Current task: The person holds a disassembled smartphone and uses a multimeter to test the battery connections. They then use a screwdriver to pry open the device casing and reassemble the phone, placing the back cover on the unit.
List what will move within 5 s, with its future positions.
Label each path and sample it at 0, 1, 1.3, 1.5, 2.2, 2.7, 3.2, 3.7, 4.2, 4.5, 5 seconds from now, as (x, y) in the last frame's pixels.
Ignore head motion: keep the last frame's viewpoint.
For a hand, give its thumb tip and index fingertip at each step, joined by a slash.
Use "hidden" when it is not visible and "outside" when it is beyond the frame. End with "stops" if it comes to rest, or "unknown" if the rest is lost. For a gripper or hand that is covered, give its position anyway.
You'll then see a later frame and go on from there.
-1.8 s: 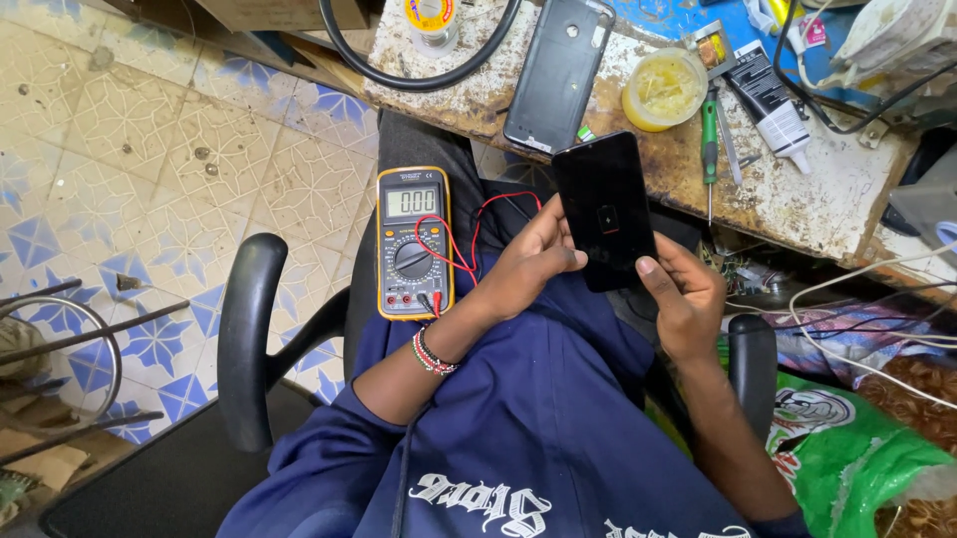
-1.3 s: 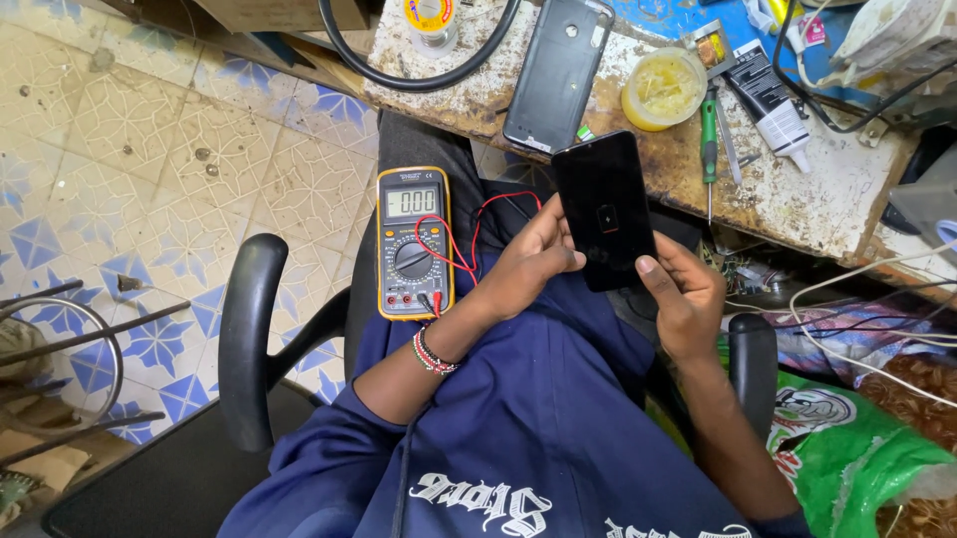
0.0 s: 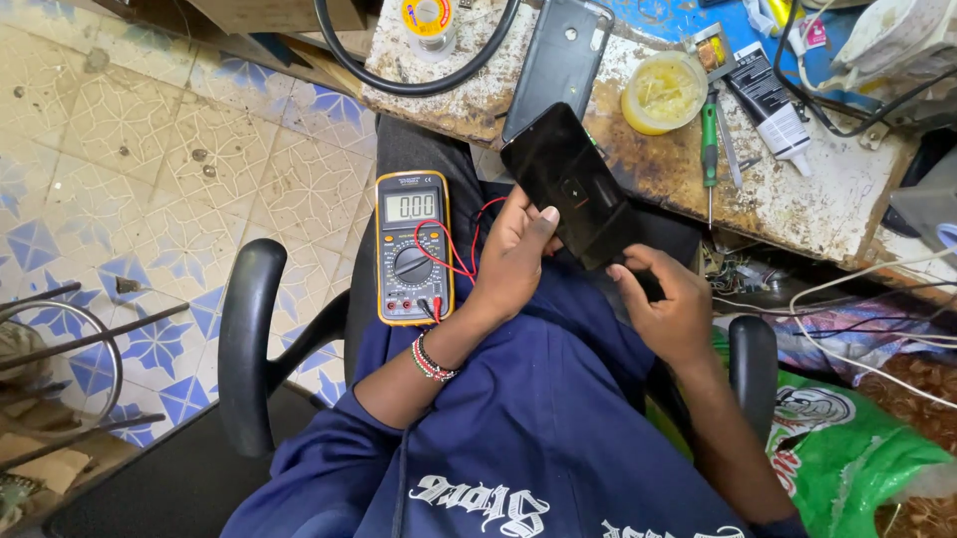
black smartphone: (573, 187) (548, 190) (570, 230) (592, 231) (633, 203) (587, 163) (551, 190) (510, 260) (498, 234) (473, 220) (460, 171)
black charging cable plug: (640, 275) (613, 259) hidden hidden hidden hidden hidden hidden hidden hidden hidden
left hand: (549, 213)/(552, 174) (517, 223)/(524, 187) (545, 231)/(561, 219) (545, 133)/(530, 133) (495, 65)/(495, 35) (544, 184)/(544, 144) (541, 214)/(546, 184) (454, 196)/(467, 179) (504, 206)/(512, 176) (451, 179)/(456, 182) (419, 202)/(425, 168)
right hand: (614, 267)/(626, 248) (612, 253)/(611, 243) (648, 243)/(596, 227) (651, 230)/(605, 215) (687, 210)/(658, 199) (635, 181)/(627, 133) (595, 253)/(581, 218) (534, 293)/(530, 265) (550, 253)/(532, 226) (536, 236)/(536, 202) (583, 145)/(594, 126)

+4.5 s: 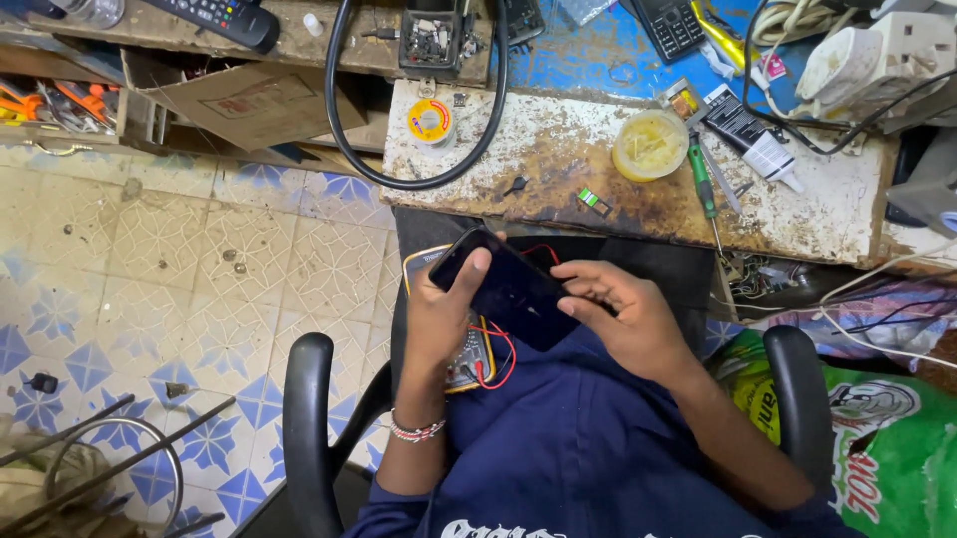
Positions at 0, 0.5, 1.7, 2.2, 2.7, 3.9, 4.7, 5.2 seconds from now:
black smartphone: (505, 290) (487, 250) (483, 249) (489, 252) (494, 247) (535, 301) (489, 278) (576, 288)
SIM tray with green card: (594, 202) (590, 204) (571, 252) (521, 315) (519, 315) hidden hidden hidden
left hand: (480, 258)/(484, 259) (457, 284)/(456, 252) (475, 284)/(471, 245) (486, 277)/(477, 249) (488, 279)/(467, 247) (517, 319)/(517, 276) (471, 254)/(500, 217) (556, 258)/(575, 228)
right hand: (565, 295)/(559, 265) (590, 207)/(597, 190) (570, 260)/(575, 245) (525, 324)/(522, 307) (524, 316)/(521, 306) (583, 315)/(581, 281) (617, 319)/(612, 308) (651, 330)/(651, 311)

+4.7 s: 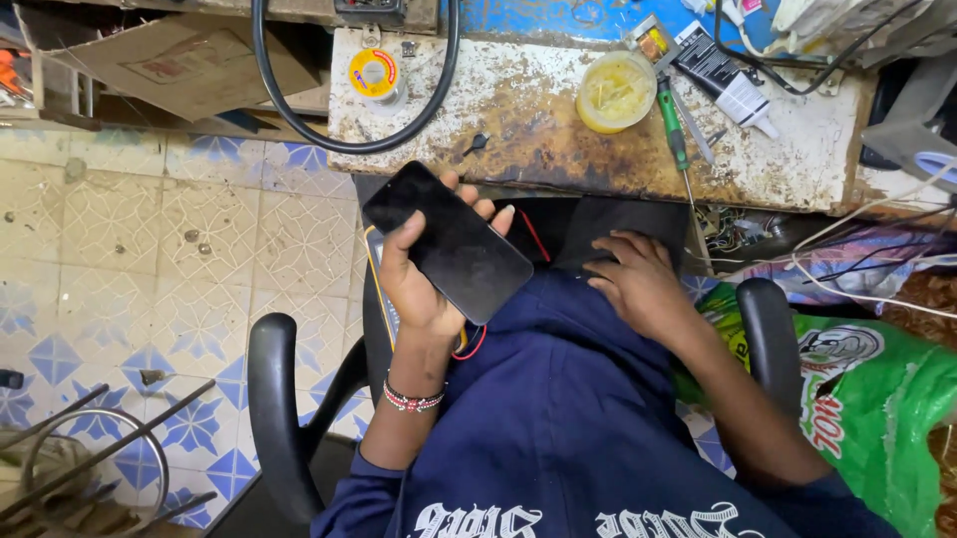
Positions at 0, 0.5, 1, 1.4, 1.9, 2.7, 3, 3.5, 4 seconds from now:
black smartphone: (449, 242) (544, 247) (554, 248) (535, 243) (537, 245) (554, 255) (549, 250) (536, 252) (538, 252)
black charging cable plug: hidden (628, 285) (640, 298) (634, 290) (636, 291) (664, 298) (644, 299) (636, 285) (636, 282)
left hand: (426, 217)/(457, 174) (521, 216)/(541, 182) (534, 217)/(547, 183) (535, 228)/(524, 176) (531, 224)/(529, 177) (540, 228)/(556, 192) (548, 226)/(542, 183) (566, 242)/(522, 186) (575, 245)/(532, 194)
right hand: (592, 277)/(587, 266) (623, 287)/(622, 267) (642, 302)/(637, 284) (638, 297)/(631, 279) (643, 297)/(636, 278) (666, 305)/(646, 285) (648, 306)/(638, 283) (640, 292)/(634, 274) (639, 288)/(629, 275)

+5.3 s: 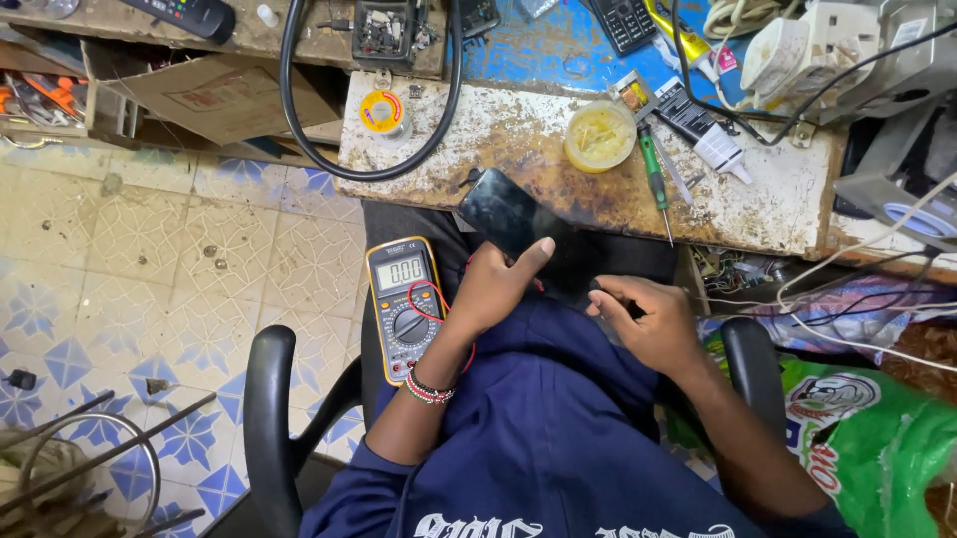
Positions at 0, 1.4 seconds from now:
black smartphone: (526, 233) (538, 181)
left hand: (546, 253)/(542, 250) (456, 182)/(444, 176)
right hand: (593, 294)/(590, 278) (619, 249)/(625, 230)

